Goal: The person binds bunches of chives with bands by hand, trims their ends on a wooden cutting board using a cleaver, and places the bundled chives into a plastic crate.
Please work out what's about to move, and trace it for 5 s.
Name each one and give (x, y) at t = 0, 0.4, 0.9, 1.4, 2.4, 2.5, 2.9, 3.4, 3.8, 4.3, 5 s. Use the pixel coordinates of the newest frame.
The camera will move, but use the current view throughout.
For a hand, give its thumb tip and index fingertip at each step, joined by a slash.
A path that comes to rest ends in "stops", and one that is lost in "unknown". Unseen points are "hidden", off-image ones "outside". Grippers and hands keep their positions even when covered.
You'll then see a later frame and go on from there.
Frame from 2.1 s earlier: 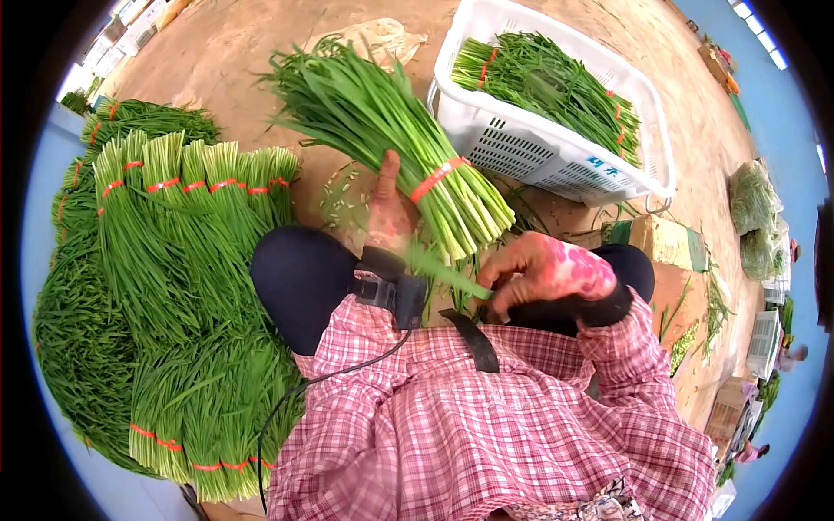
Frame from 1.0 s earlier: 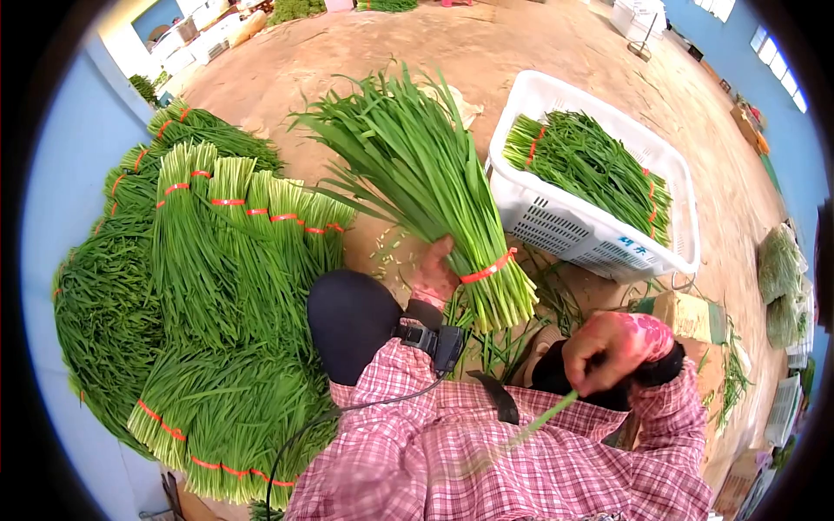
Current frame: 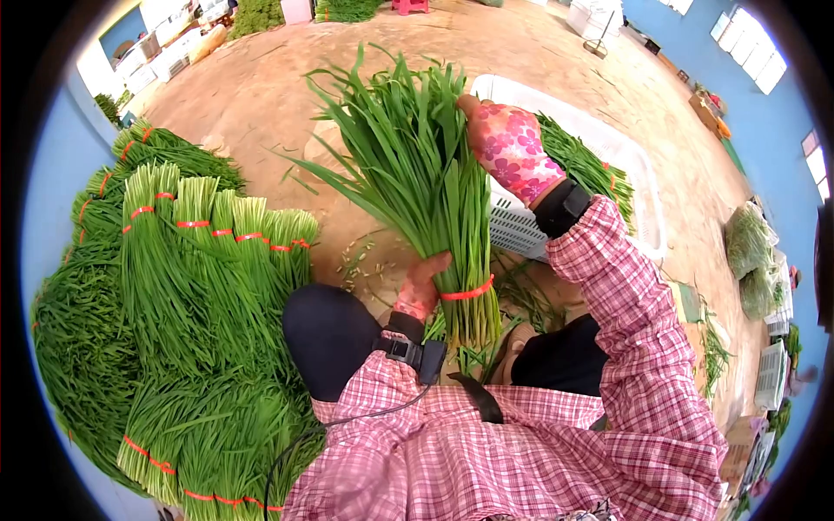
chive bunch with red band: (427, 189) (425, 184) (424, 184) (432, 191) (439, 189) (433, 189) (436, 205) (431, 207) (432, 208) (440, 200) (448, 207)
left hand: (448, 256)/(455, 235) (457, 259)/(450, 239) (455, 255)/(449, 239) (450, 252)/(446, 236) (453, 257)/(450, 242) (450, 257)/(446, 242) (435, 246)/(436, 238) (436, 244)/(435, 233) (434, 243)/(438, 231) (434, 246)/(444, 233) (436, 255)/(443, 241)
right hand: (479, 124)/(464, 104) (450, 165)/(459, 155) (448, 159)/(445, 135) (458, 148)/(460, 151) (469, 108)/(472, 86) (513, 105)/(542, 83) (474, 228)/(478, 211) (470, 194)/(464, 180) (454, 191)/(456, 191) (508, 137)/(501, 134) (494, 153)/(496, 135)

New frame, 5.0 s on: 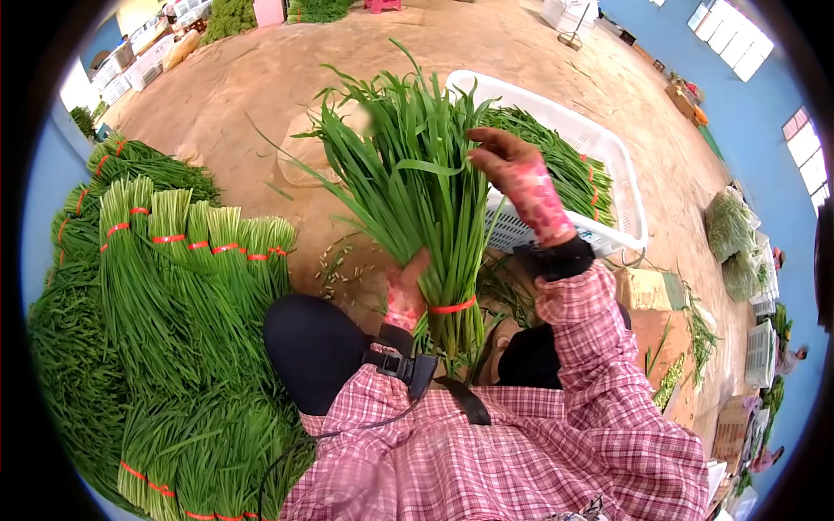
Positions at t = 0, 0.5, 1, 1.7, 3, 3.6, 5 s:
right hand: (469, 153)/(471, 134) (499, 162)/(492, 178) (484, 169)/(480, 178) (429, 114)/(422, 99) (457, 120)/(457, 111) (462, 86)/(457, 91) (449, 94)/(453, 98)

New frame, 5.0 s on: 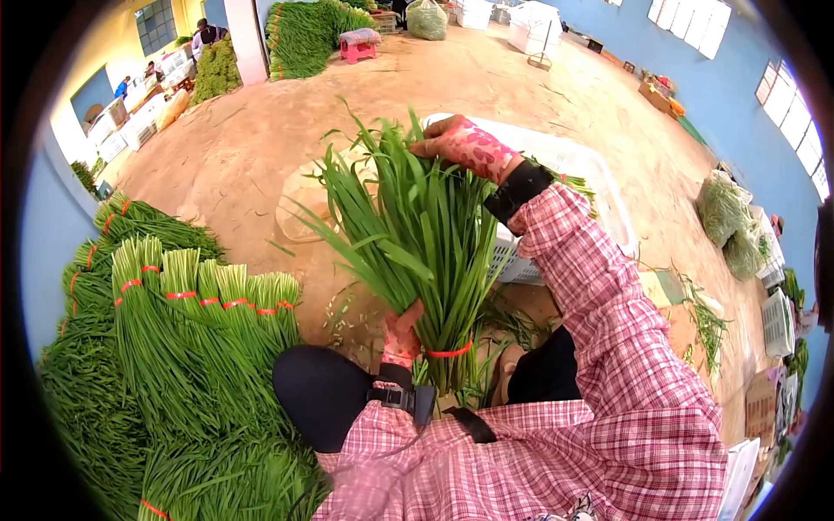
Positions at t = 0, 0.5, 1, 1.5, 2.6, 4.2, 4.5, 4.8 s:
chive bunch with red band: (424, 250) (424, 256) (421, 250) (410, 245) (407, 248) (417, 252) (441, 261) (436, 257)
left hand: (416, 304)/(417, 288) (411, 299)/(419, 284) (413, 298)/(419, 284) (407, 298)/(412, 283) (402, 300)/(400, 285) (409, 313)/(410, 301) (415, 309)/(422, 300) (415, 315)/(419, 301)
right hand: (415, 146)/(420, 147) (447, 199)/(432, 194) (446, 229)/(443, 225) (429, 237)/(415, 223) (457, 235)/(456, 226) (438, 128)/(436, 123) (525, 5)/(502, 2) (507, 161)/(502, 159)

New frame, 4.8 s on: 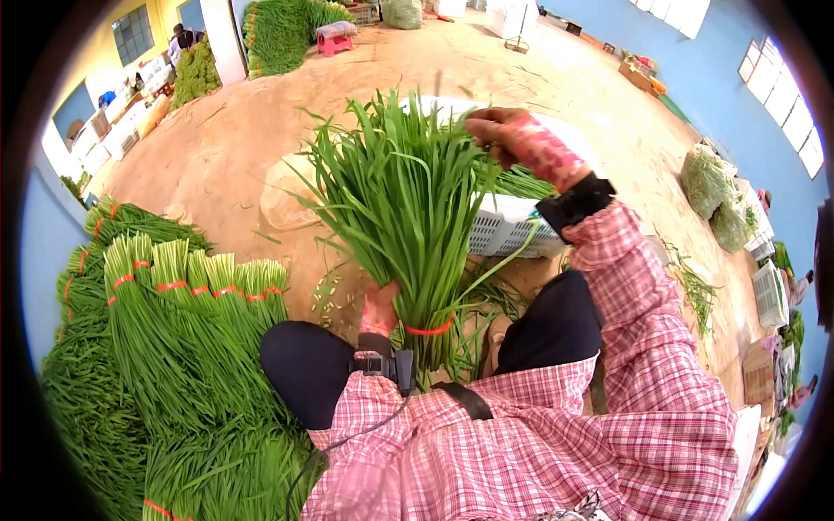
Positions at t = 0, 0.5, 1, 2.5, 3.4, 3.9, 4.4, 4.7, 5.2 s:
chive bunch with red band: (414, 228) (417, 236) hidden (330, 240) (340, 234) (332, 246) (315, 251) (355, 252) (374, 277)
right hand: (471, 124)/(468, 125) (440, 137)/(446, 142) unknown

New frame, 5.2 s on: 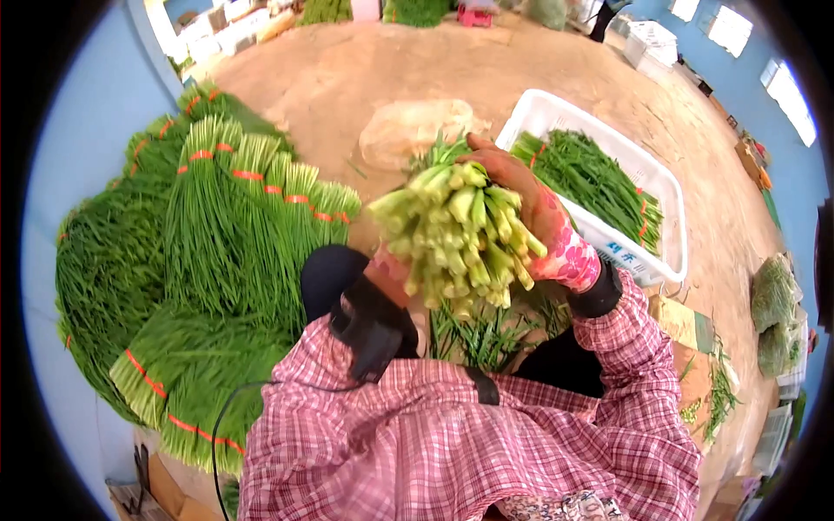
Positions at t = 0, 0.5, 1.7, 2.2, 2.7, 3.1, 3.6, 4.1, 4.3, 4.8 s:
chive bunch with red band: (456, 224) (515, 216) (497, 239) (495, 234) (506, 224) (507, 231) (505, 252) (509, 250) (508, 249) (448, 205)
left hand: (416, 201)/(455, 198) (469, 180)/(458, 112) (504, 195)/(490, 167) (509, 197)/(489, 165) (524, 220)/(496, 169) (523, 225)/(500, 179) (502, 205)/(496, 180) (511, 222)/(514, 197) (509, 220)/(510, 195) (386, 115)/(409, 117)
right hand: (476, 244)/(471, 154) (520, 152)/(524, 119) (541, 154)/(544, 148) (555, 159)/(550, 171) (547, 153)/(543, 149) (555, 143)/(552, 136) (583, 177)/(575, 157) (520, 197)/(532, 175) (551, 156)/(554, 142) (515, 295)/(517, 275)

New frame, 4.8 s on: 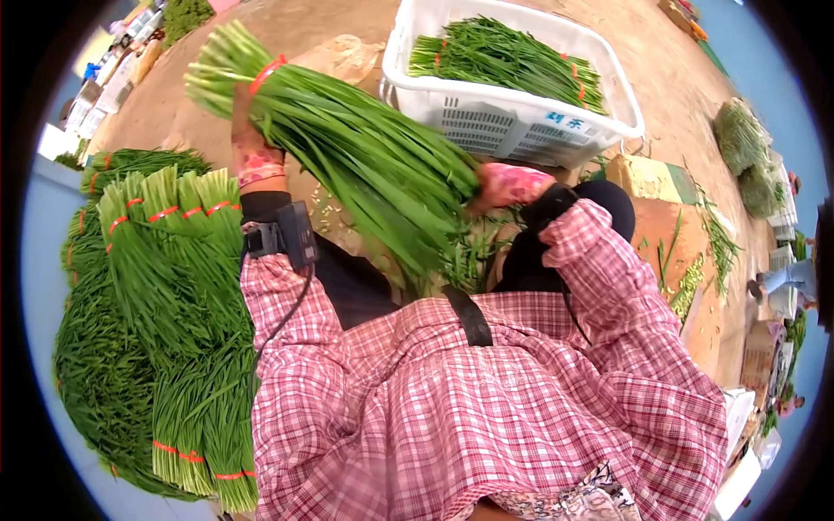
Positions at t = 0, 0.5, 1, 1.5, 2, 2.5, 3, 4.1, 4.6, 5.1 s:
chive bunch with red band: (345, 141) (397, 48) (536, 44) (459, 16) (458, 25) (459, 25) (456, 4) (394, 81) (419, 105) (400, 77)
left hand: (242, 85)/(272, 73) (261, 61)/(297, 30) (410, 54)/(446, 63) (455, 36)/(460, 37) (452, 40)/(462, 46) (452, 36)/(461, 43) (452, 25)/(457, 25) (431, 129)/(423, 114) (436, 124)/(438, 117) (423, 127)/(424, 122)
right hand: (460, 204)/(456, 180) (385, 154)/(353, 163) (562, 35)/(535, 30) (471, 20)/(461, 28) (469, 32)/(460, 39) (468, 29)/(460, 37) (477, 21)/(474, 18) (404, 19)/(404, 27) (384, 55)/(386, 51) (335, 68)/(330, 61)

